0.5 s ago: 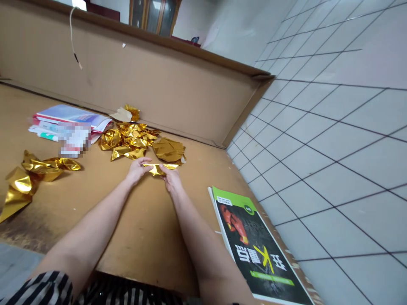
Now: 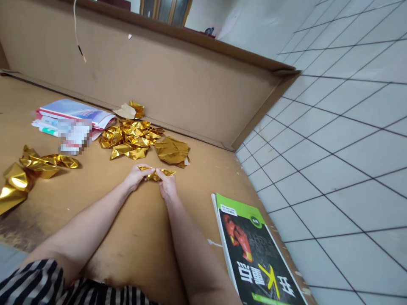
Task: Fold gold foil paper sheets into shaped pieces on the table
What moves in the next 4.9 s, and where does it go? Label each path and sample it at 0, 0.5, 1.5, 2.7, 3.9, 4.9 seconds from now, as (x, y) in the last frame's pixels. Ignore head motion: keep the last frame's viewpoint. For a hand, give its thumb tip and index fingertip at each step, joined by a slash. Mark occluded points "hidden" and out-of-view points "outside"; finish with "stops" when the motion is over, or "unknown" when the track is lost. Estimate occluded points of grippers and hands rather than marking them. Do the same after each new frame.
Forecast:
left hand: (159, 171)/(152, 171) (153, 168)/(147, 168) (146, 155)/(142, 164) (151, 161)/(145, 163) (152, 163)/(147, 163) (152, 168)/(147, 166)
right hand: (153, 169)/(157, 170) (161, 166)/(164, 172) (166, 162)/(167, 172) (162, 163)/(166, 171) (165, 163)/(168, 171) (169, 163)/(171, 169)

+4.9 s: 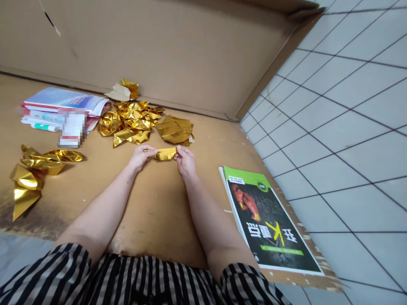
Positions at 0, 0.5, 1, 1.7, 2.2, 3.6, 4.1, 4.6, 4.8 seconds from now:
left hand: (159, 151)/(154, 151) (154, 147)/(150, 146) (153, 148)/(151, 144) (153, 149)/(150, 147) (153, 147)/(149, 147) (150, 151)/(150, 153) stops
right hand: (175, 144)/(177, 150) (177, 144)/(179, 150) (177, 143)/(178, 147) (171, 148)/(174, 147) (169, 151)/(171, 148) (169, 153)/(169, 153) stops

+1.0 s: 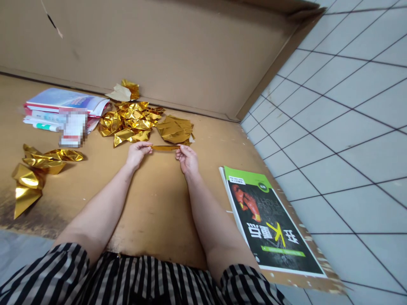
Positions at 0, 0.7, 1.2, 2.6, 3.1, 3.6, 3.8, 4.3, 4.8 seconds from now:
left hand: (153, 148)/(151, 144) (153, 149)/(150, 147) (153, 147)/(149, 147) (150, 150)/(150, 153) stops
right hand: (177, 143)/(178, 146) (171, 148)/(174, 146) (170, 150)/(171, 148) (169, 152)/(169, 153) (168, 153)/(168, 154) (167, 153)/(167, 155) (167, 153)/(167, 155) (167, 153)/(167, 155) (170, 147)/(170, 151)

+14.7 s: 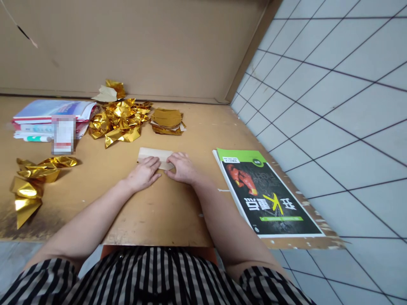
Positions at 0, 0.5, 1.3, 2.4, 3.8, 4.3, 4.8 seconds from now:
left hand: (159, 173)/(162, 165) (160, 176)/(162, 166) (158, 170)/(158, 170) (163, 175)/(164, 169) (142, 160)/(141, 164) (140, 157)/(141, 157) (140, 158)/(148, 144)
right hand: (164, 171)/(164, 164) (160, 164)/(156, 163) (162, 160)/(160, 160) (171, 160)/(169, 161) (173, 165)/(174, 171) (168, 161)/(168, 162) (167, 161)/(166, 145)

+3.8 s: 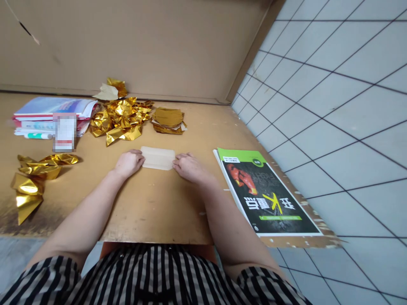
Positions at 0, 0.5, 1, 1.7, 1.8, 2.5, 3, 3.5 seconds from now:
left hand: (142, 159)/(142, 162) (141, 156)/(142, 155) (141, 157)/(149, 143) (141, 157)/(148, 153) (140, 157)/(148, 155) (151, 160)/(152, 159) (165, 176)/(166, 158) (164, 176)/(163, 157)
right hand: (174, 164)/(174, 170) (169, 160)/(169, 161) (168, 160)/(167, 144) (169, 160)/(165, 156) (169, 160)/(164, 158) (167, 164)/(163, 161) (157, 165)/(157, 155) (150, 169)/(155, 153)

